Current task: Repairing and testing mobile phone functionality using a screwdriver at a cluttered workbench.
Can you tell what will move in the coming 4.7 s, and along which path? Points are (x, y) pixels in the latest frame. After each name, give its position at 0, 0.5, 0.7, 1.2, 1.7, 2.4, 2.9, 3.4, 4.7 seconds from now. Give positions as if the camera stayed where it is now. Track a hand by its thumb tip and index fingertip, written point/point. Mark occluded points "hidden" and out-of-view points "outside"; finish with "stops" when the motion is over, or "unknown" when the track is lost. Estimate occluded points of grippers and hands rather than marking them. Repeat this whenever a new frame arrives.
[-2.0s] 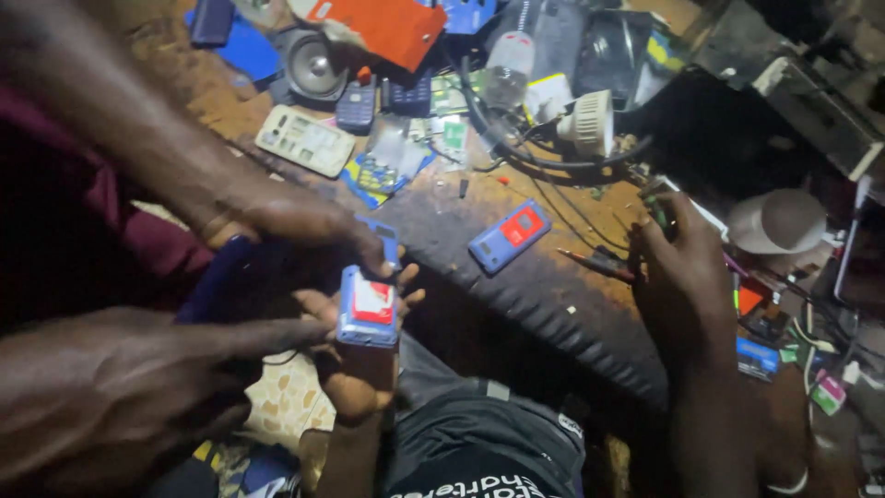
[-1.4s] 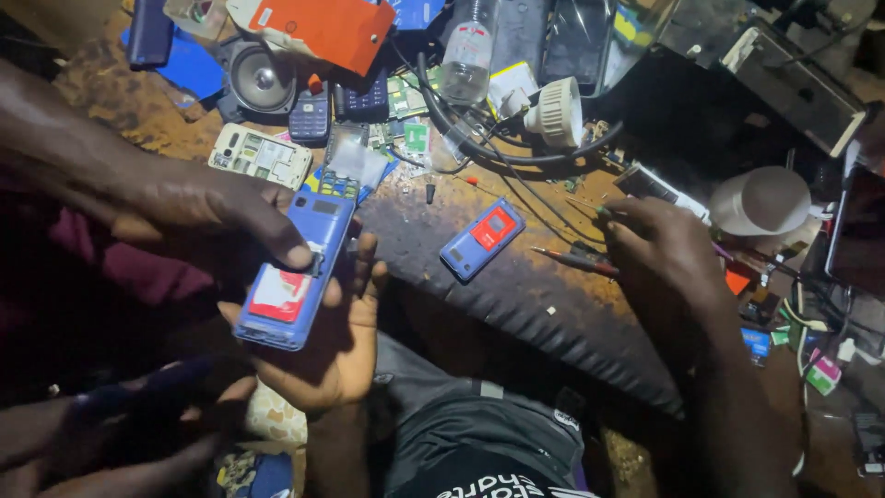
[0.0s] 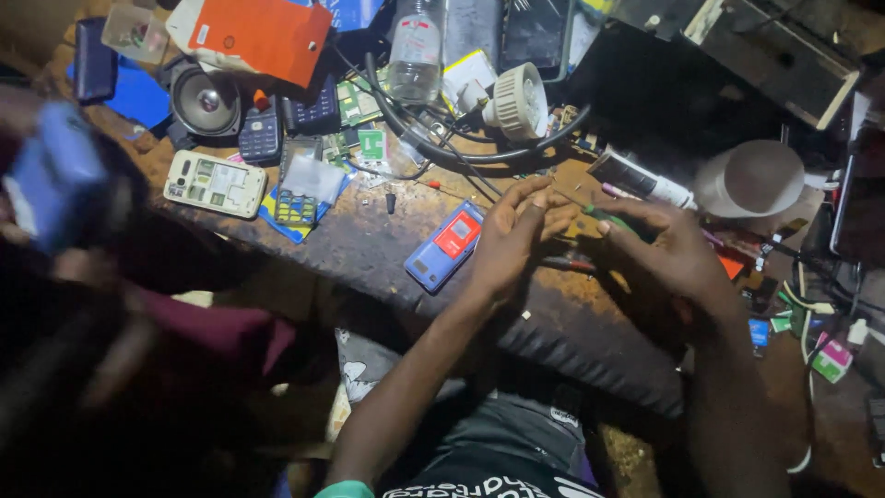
green-handled screwdriver: (603, 216) (605, 217) (607, 218) (604, 220) (589, 236) (591, 238) (489, 249) (429, 260) (445, 251)
blue phone with red-and-white battery: (62, 173) (62, 173) (62, 173) (62, 173) (62, 173) (62, 173) (62, 173) (376, 211) (390, 208)
left hand: (544, 198)/(552, 184) (550, 196)/(555, 183) (539, 187)/(560, 185) (534, 186)/(552, 182) (454, 186)/(543, 167) (432, 238)/(457, 203) (305, 271)/(359, 239) (217, 263)/(249, 272) (330, 264)/(357, 215)
right hand: (605, 226)/(592, 203) (606, 230)/(595, 203) (608, 230)/(595, 202) (605, 234)/(593, 207) (593, 251)/(580, 230) (595, 258)/(585, 231) (507, 276)/(481, 238) (443, 286)/(420, 248) (465, 275)/(450, 249)

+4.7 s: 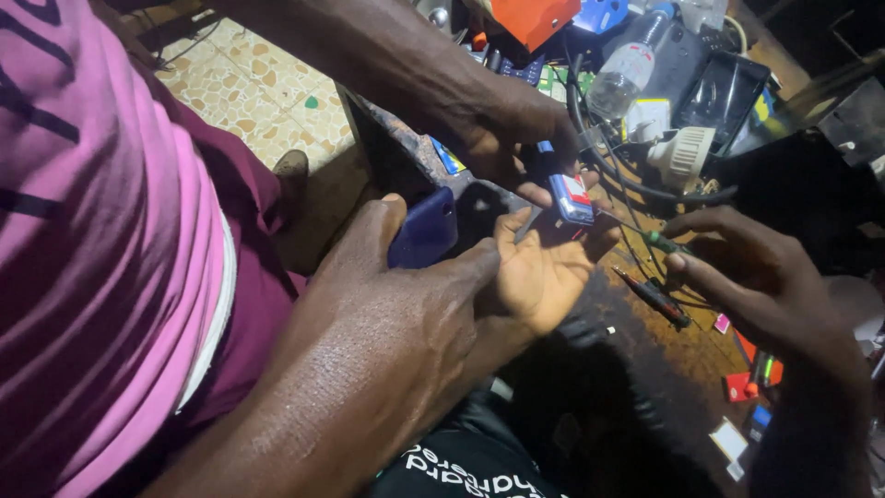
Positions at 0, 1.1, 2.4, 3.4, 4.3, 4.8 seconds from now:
green-handled screwdriver: (660, 242) (631, 245) (629, 243) hidden hidden hidden
blue phone with red-and-white battery: (567, 190) (567, 193) (556, 193) (551, 176) (647, 188) (598, 198)
left hand: (531, 207)/(576, 179) (532, 205)/(583, 182) (529, 204)/(577, 181) (508, 212)/(491, 186) (524, 207)/(560, 167) (518, 200)/(539, 174)
right hand: (673, 269)/(661, 243) (639, 267)/(627, 242) (642, 270)/(634, 243) (601, 245)/(608, 265) (607, 234)/(614, 258) (608, 260)/(589, 262)

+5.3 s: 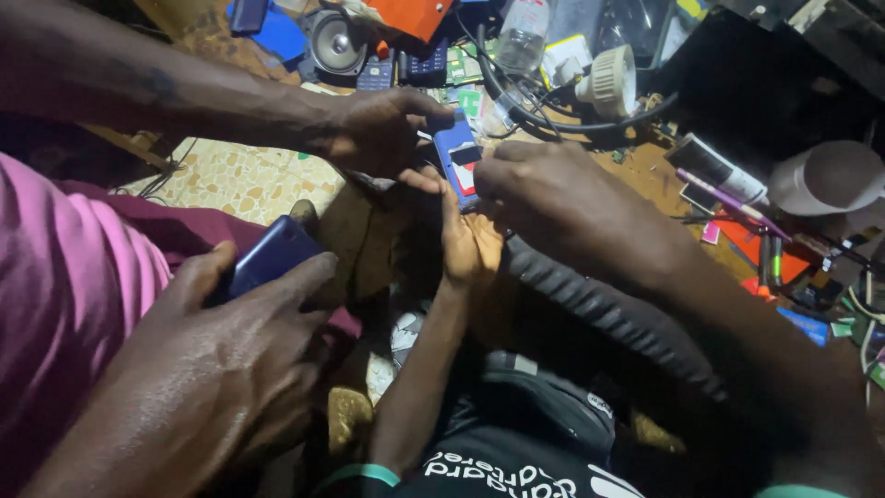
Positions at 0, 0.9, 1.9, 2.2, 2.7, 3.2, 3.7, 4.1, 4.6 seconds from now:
blue phone with red battery: hidden hidden (665, 189) (665, 189) (665, 189) (680, 142) (612, 134) (607, 136) (604, 181)
green-handled screwdriver: hidden hidden hidden (513, 211) (754, 344) (721, 308) (705, 283) (703, 225) (696, 209)
blue phone with red-and-white battery: (460, 159) (483, 169) (516, 174) (510, 169) (374, 137) stops
left hand: (445, 185)/(459, 153) (450, 185)/(462, 154) (457, 182)/(472, 165) (446, 179)/(455, 163) (478, 239)/(516, 231) (525, 222)/(513, 194) (545, 209)/(518, 185) (535, 209)/(512, 188) (529, 219)/(554, 239)
right hand: (499, 210)/(496, 203) (495, 202)/(497, 173) (503, 226)/(506, 176) (522, 226)/(525, 190) (759, 369)/(764, 341) (715, 334)/(719, 319) (708, 304)/(709, 289) (699, 238)/(702, 219) (694, 220)/(696, 196)

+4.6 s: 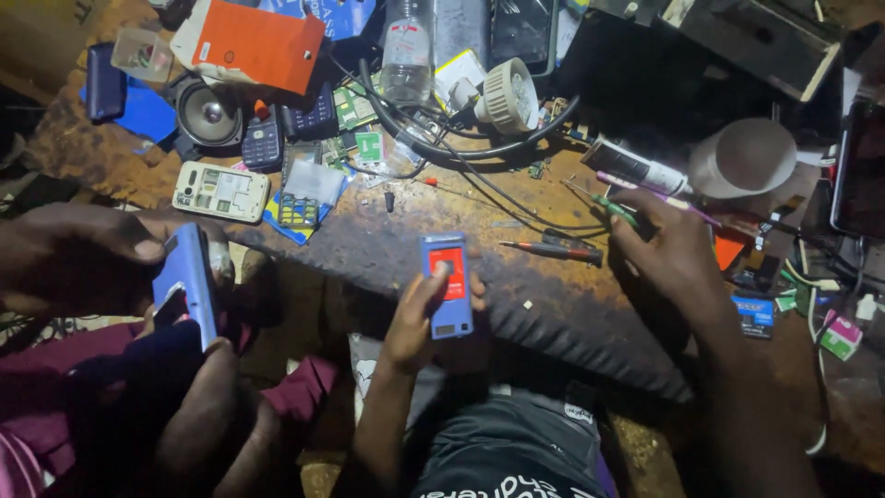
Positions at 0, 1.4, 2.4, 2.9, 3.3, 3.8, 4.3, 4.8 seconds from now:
blue phone with red battery: (447, 285) (496, 302) (502, 290) (489, 332) (487, 359) (485, 370) (465, 395) (467, 375)
green-handled screwdriver: (613, 210) (613, 222) (633, 271) (604, 303) (600, 299) (601, 309) (592, 337) (569, 340)
left hand: (441, 264)/(476, 274) (424, 265)/(478, 255) (474, 209)/(522, 206) (465, 222)/(537, 243) (474, 245)/(542, 250) (476, 254)/(542, 263) (460, 250)/(544, 277) (478, 257)/(534, 276)
right hand: (613, 223)/(611, 196) (608, 233)/(607, 204) (622, 277)/(617, 242) (600, 318)/(589, 281) (598, 317)/(597, 281) (601, 330)/(598, 291) (600, 363)/(598, 327) (583, 368)/(577, 333)

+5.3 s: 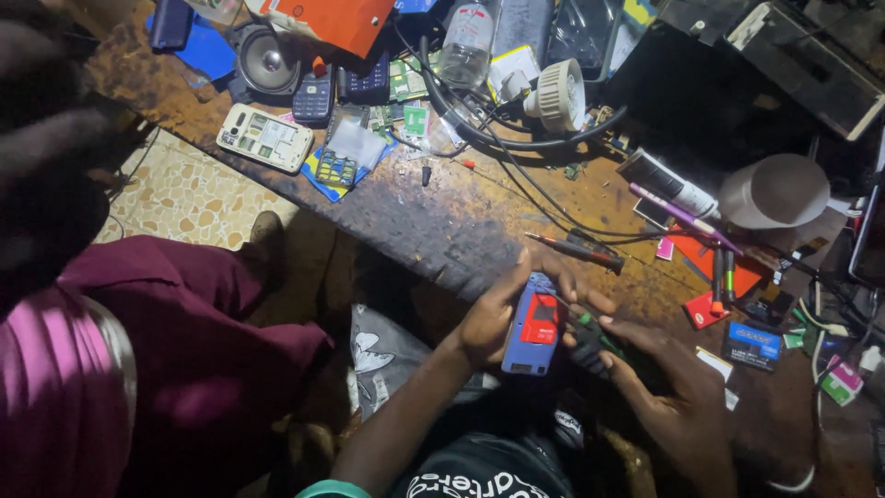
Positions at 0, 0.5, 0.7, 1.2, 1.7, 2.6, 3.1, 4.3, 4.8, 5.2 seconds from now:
green-handled screwdriver: (595, 329) (592, 328) (594, 329) (599, 349) (585, 381) (561, 361) (548, 355) (536, 343) (521, 332) (524, 335)
left hand: (526, 253)/(570, 297) (535, 257)/(572, 301) (542, 263)/(573, 305) (555, 288)/(583, 306) (534, 324)/(552, 327) (505, 309)/(527, 313) (490, 308)/(513, 313) (480, 300)/(501, 309) stops
right hand: (603, 360)/(607, 328) (601, 359)/(604, 327) (609, 367)/(609, 332) (618, 392)/(609, 348) (581, 389)/(575, 361) (548, 369)/(550, 347) (543, 360)/(538, 341) (534, 357)/(535, 334) (538, 345)/(529, 332) (532, 350)/(529, 335)

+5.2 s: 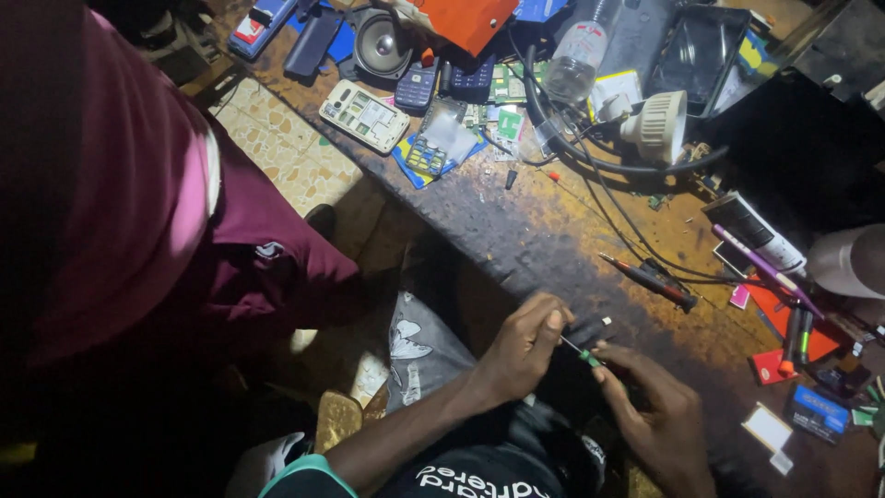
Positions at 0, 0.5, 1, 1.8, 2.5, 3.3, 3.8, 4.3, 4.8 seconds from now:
green-handled screwdriver: (589, 358) (583, 357) (582, 358) (592, 338) (471, 72) (395, 53) (510, 2) (572, 153) (598, 204)
round metal speaker: (383, 46) (383, 46) (383, 46) (383, 46) (383, 46) (387, 23) (441, 18) (510, 171) (532, 220)
left hand: (555, 315)/(570, 328) (552, 315)/(563, 332) (550, 316)/(563, 334) (516, 279)/(545, 297) (482, 231)/(496, 248) (474, 226)/(493, 253) (470, 231)/(487, 257) (466, 240)/(478, 254) (521, 224)/(528, 247)
right hand: (596, 375)/(594, 359) (593, 374)/(588, 357) (598, 373)/(592, 356) (605, 361)/(594, 330) (465, 107)/(469, 70) (392, 56)/(408, 55) (470, 10)/(472, 23) (534, 164)/(552, 178) (556, 216)/(563, 222)

